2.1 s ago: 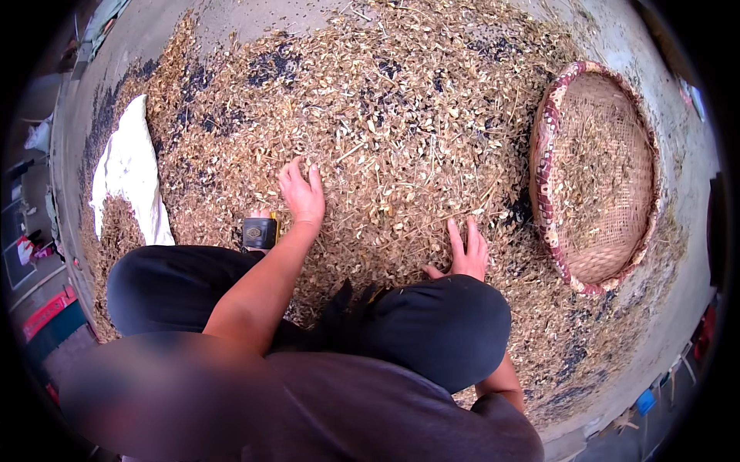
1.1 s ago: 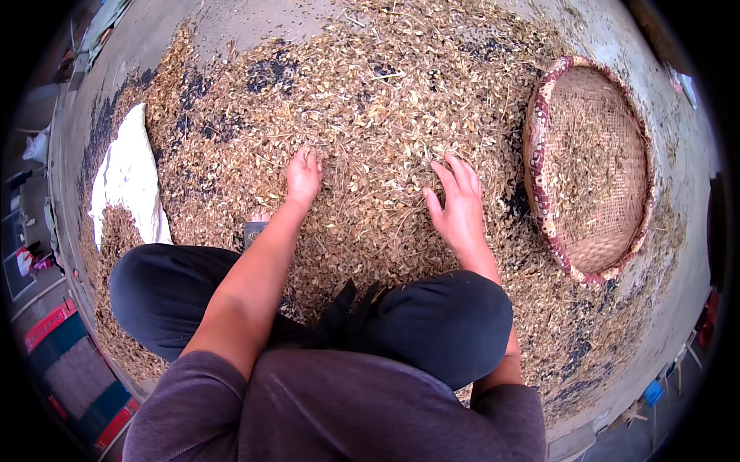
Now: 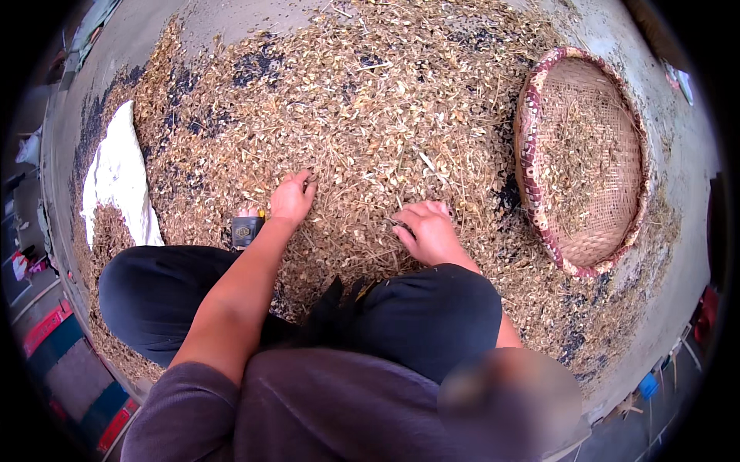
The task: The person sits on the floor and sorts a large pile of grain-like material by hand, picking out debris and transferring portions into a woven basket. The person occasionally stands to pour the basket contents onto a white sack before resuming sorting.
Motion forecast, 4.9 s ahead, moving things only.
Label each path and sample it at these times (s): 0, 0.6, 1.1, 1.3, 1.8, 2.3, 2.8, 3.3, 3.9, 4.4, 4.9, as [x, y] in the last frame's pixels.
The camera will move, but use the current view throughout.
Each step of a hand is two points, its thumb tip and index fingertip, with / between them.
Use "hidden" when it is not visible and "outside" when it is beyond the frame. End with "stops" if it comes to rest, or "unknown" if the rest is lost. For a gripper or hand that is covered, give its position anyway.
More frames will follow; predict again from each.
left hand: [313, 186]/[305, 176] [310, 164]/[307, 173] [321, 174]/[317, 185] [318, 178]/[313, 189] [240, 176]/[230, 169] [354, 200]/[351, 179] [253, 147]/[248, 132] [308, 110]/[304, 121] [378, 134]/[386, 129] [377, 194]/[415, 168] [416, 141]/[417, 106]
right hand: [396, 229]/[396, 219] [385, 189]/[377, 174] [392, 133]/[387, 115] [376, 110]/[366, 98] [393, 148]/[394, 141] [401, 146]/[392, 134] [412, 154]/[402, 150] [436, 158]/[432, 171] [462, 175]/[458, 169] [417, 205]/[422, 170] [430, 136]/[443, 110]

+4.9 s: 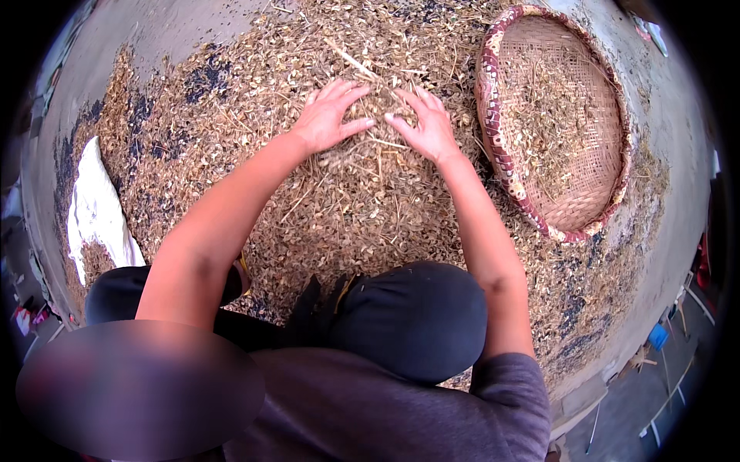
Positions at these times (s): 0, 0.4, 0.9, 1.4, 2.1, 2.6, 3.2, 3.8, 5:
left hand: [373, 127]/[369, 90] [327, 124]/[328, 108] [338, 188]/[342, 181] [351, 192]/[341, 186] [359, 230]/[353, 235] [366, 219]/[364, 225] [356, 230]/[351, 231] [346, 244]/[344, 236] [338, 269]/[333, 263]
right hand: [387, 119]/[398, 90] [388, 203]/[386, 182] [400, 184]/[400, 175] [446, 205]/[444, 213] [466, 246]/[463, 242] [484, 257]/[486, 246] [443, 246]/[445, 237] [458, 230]/[459, 228] [470, 236]/[470, 228]

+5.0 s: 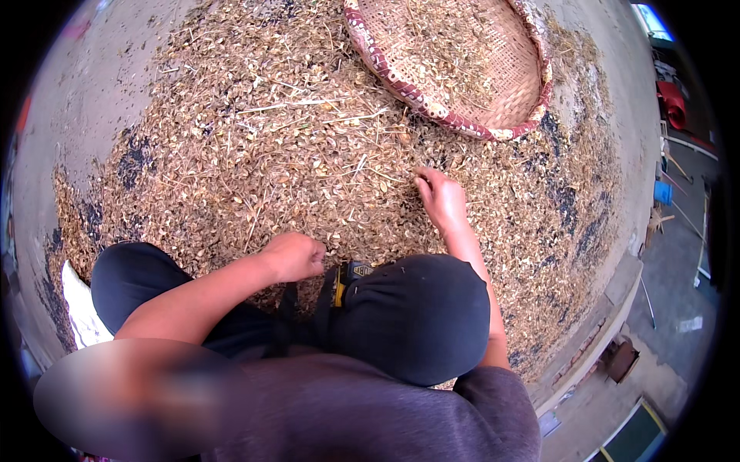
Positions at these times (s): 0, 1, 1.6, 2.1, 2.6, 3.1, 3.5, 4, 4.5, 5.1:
left hand: [316, 267]/[309, 264] [311, 272]/[307, 267] [295, 274]/[290, 270] [291, 278]/[289, 269] [283, 281]/[285, 271] [282, 280]/[280, 272] [290, 276]/[289, 265] stops
right hand: [422, 178]/[418, 171] [461, 195]/[469, 182] [430, 195]/[431, 196] [469, 205]/[462, 202] [500, 195]/[506, 188] [474, 197]/[480, 195] [487, 216]/[487, 211] [476, 209]/[475, 202] [479, 210]/[468, 218] [448, 218]/[446, 222]

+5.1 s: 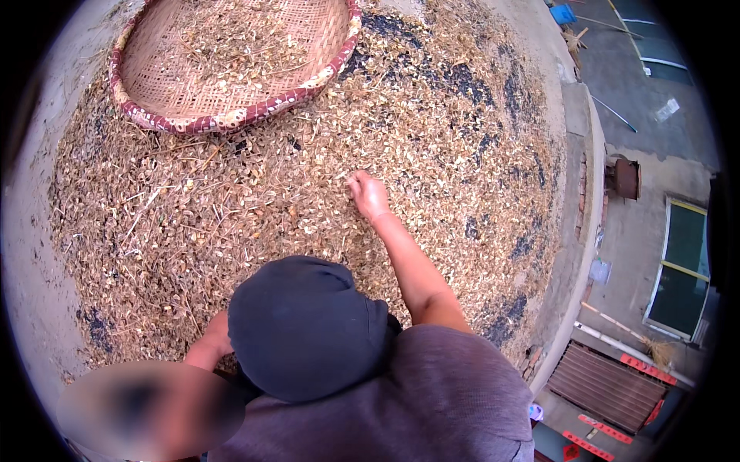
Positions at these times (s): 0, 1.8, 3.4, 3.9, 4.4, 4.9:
left hand: [253, 329]/[250, 322] [254, 326]/[253, 321] [127, 301]/[122, 305] [150, 263]/[127, 259] [177, 245]/[152, 235] [200, 257]/[176, 222]
right hand: [350, 181]/[352, 185] [331, 159]/[332, 160] [119, 251]/[110, 235] [162, 180]/[145, 171] [168, 236]/[151, 216] [195, 228]/[174, 212]

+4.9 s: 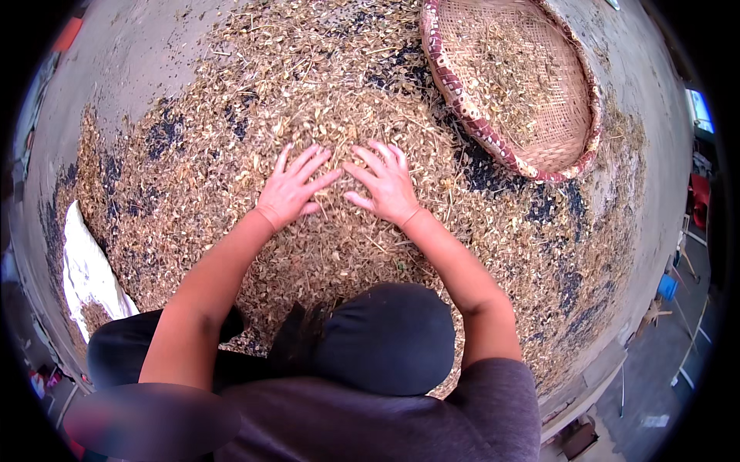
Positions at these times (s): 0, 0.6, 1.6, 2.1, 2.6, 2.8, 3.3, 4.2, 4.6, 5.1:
left hand: [319, 209]/[339, 170] [309, 236]/[318, 212] [311, 309]/[308, 292] [323, 305]/[323, 290] [318, 307]/[321, 292] [317, 309]/[321, 294] [309, 313]/[320, 300] stops
right hand: [349, 194]/[349, 164] [360, 234]/[358, 210] [385, 195]/[385, 195] [432, 230]/[428, 225] [349, 199]/[346, 190] [361, 195]/[360, 189] [423, 224]/[421, 221] [358, 233]/[360, 228] [346, 227]/[350, 226] [384, 216]/[390, 220]

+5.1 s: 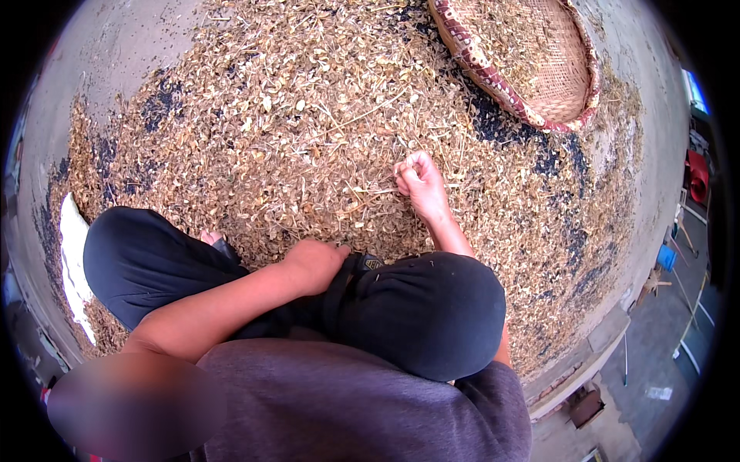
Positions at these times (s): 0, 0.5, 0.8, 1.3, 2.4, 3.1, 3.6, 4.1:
handful of dry husks and stems: hidden hidden hidden hidden [344, 154] [347, 159] [567, 43] [521, 48]
long pale stalk: [391, 191] [391, 191] [365, 188] [375, 82] [355, 173] [353, 140] [560, 38] hidden
left hand: [326, 270]/[336, 258] [305, 232]/[296, 183] [308, 224]/[293, 166] [313, 74]/[299, 39] [294, 133]/[283, 114] [322, 175]/[355, 122] [534, 33]/outside [330, 84]/[313, 64]
right hand: [398, 165]/[404, 169] [413, 202]/[438, 156] [380, 197]/[401, 142] [407, 93]/[427, 62] [400, 129]/[405, 110] [368, 188]/[378, 119] [559, 66]/[600, 39] [383, 98]/[402, 73]

